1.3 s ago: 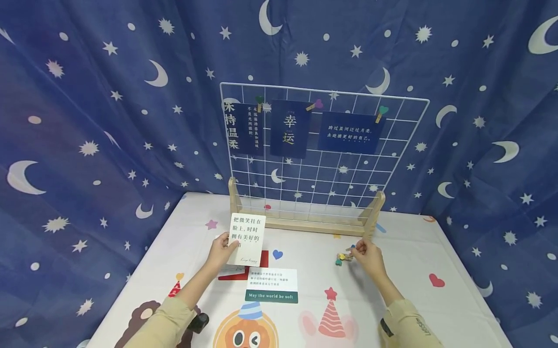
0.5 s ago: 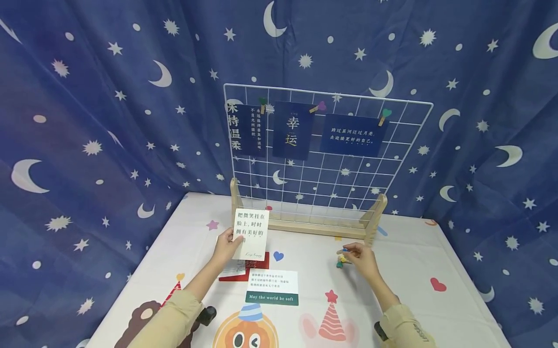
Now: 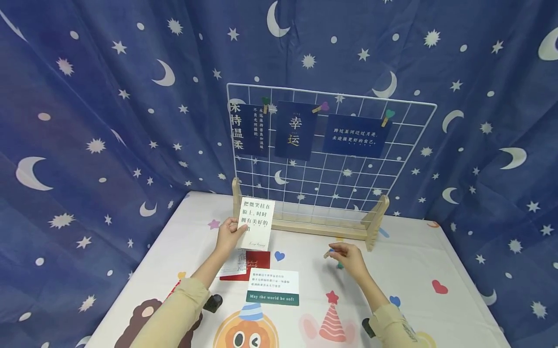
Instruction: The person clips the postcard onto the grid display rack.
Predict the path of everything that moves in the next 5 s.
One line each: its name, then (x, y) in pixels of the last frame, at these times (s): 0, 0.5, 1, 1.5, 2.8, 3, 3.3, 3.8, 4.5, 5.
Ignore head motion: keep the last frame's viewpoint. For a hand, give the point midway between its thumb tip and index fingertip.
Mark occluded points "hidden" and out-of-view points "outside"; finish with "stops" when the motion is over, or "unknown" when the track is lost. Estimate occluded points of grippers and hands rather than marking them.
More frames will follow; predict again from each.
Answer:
white postcard with large dark text: (255, 223) (249, 207) (250, 204) (249, 200) (249, 186) (250, 185) (252, 182) (253, 181) (254, 179) (254, 177)
wooden clip with blue heart: (329, 253) (319, 248) (311, 238) (298, 221) (283, 173) (283, 171) (279, 166) (278, 162) (273, 160) (272, 160)
left hand: (244, 225) (240, 208) (239, 204) (238, 200) (238, 186) (240, 184) (242, 180) (243, 179) stops
right hand: (329, 250) (319, 246) (312, 238) (298, 220) (285, 173) (286, 169) (282, 165) (282, 161) (275, 158) (276, 158)

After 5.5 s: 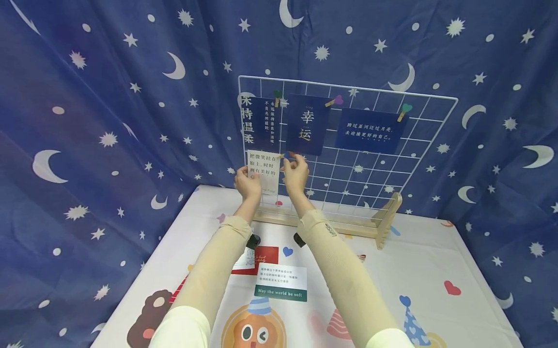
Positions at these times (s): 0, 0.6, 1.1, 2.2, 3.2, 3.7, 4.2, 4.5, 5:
left hand: (252, 169) (248, 172) (251, 176) (252, 186) (247, 205) (245, 216) (240, 227) (236, 231) (236, 237)
right hand: (286, 156) (292, 162) (292, 170) (296, 186) (305, 207) (317, 223) (328, 234) (339, 238) (355, 248)

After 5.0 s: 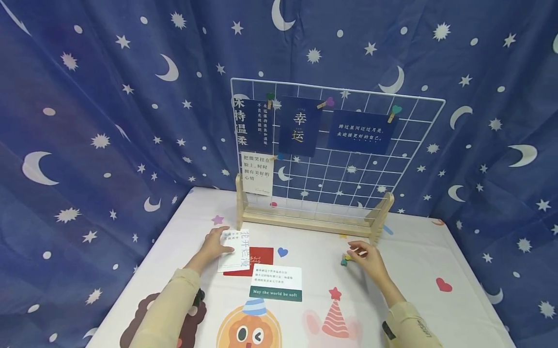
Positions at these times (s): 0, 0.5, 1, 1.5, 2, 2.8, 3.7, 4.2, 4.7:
white postcard with large grey characters: (235, 250) (236, 254) (237, 264) (235, 262) (234, 260) (232, 260) (234, 255) (241, 247) (253, 242)
left hand: (230, 238) (231, 251) (232, 255) (230, 255) (228, 249) (224, 251) (227, 246) (233, 241) (242, 239)
right hand: (348, 248) (348, 250) (353, 252) (359, 252) (362, 251) (362, 257) (366, 257) (367, 256) (362, 255)

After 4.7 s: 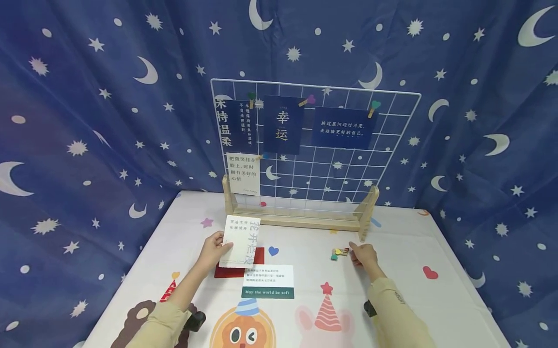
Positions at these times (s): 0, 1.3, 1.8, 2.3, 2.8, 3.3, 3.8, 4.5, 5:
white postcard with large grey characters: (240, 242) (250, 238) (255, 233) (259, 229) (262, 227) (267, 224) (273, 222) (279, 210) (282, 202)
wooden clip with red heart: (347, 250) (345, 252) (346, 249) (341, 244) (337, 236) (330, 233) (326, 228) (321, 216) (316, 201)
left hand: (231, 240) (241, 239) (245, 233) (250, 228) (253, 226) (258, 223) (264, 221) (271, 208) (273, 201)
right hand: (351, 249) (347, 251) (349, 246) (344, 239) (339, 234) (331, 232) (326, 226) (321, 216) (317, 201)

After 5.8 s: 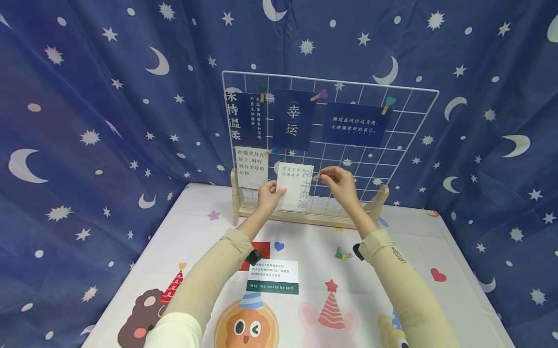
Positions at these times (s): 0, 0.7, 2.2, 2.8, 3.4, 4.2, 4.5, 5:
white postcard with large grey characters: (294, 187) (297, 177) stops
wooden clip with red heart: (318, 176) (319, 158) (314, 156) stops
left hand: (283, 186) (286, 178) (285, 172) (283, 174) (282, 182) (280, 195) (279, 200) (278, 211)
right hand: (320, 174) (322, 156) (314, 151) (315, 151) (323, 160) (326, 181) (328, 190) (326, 204)

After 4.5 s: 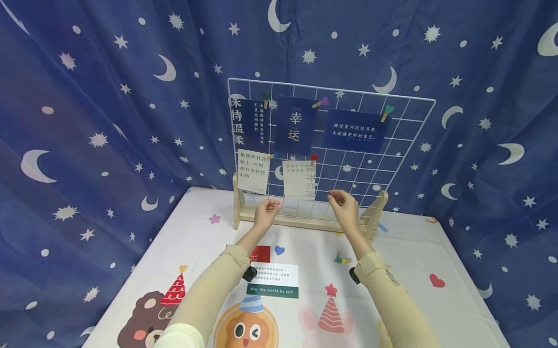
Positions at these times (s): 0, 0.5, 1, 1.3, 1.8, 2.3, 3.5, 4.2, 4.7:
white postcard with green stripe: (273, 281) (273, 281) (273, 281) (273, 281) (273, 281) (273, 281) (273, 279) (272, 272) (273, 267)
left hand: (280, 204) (279, 214) (277, 231) (271, 242) (261, 253) (257, 263) (257, 277) (255, 268) (254, 261)
right hand: (329, 194) (326, 208) (332, 222) (337, 229) (348, 245) (358, 254) (355, 254) (352, 255) (347, 259)

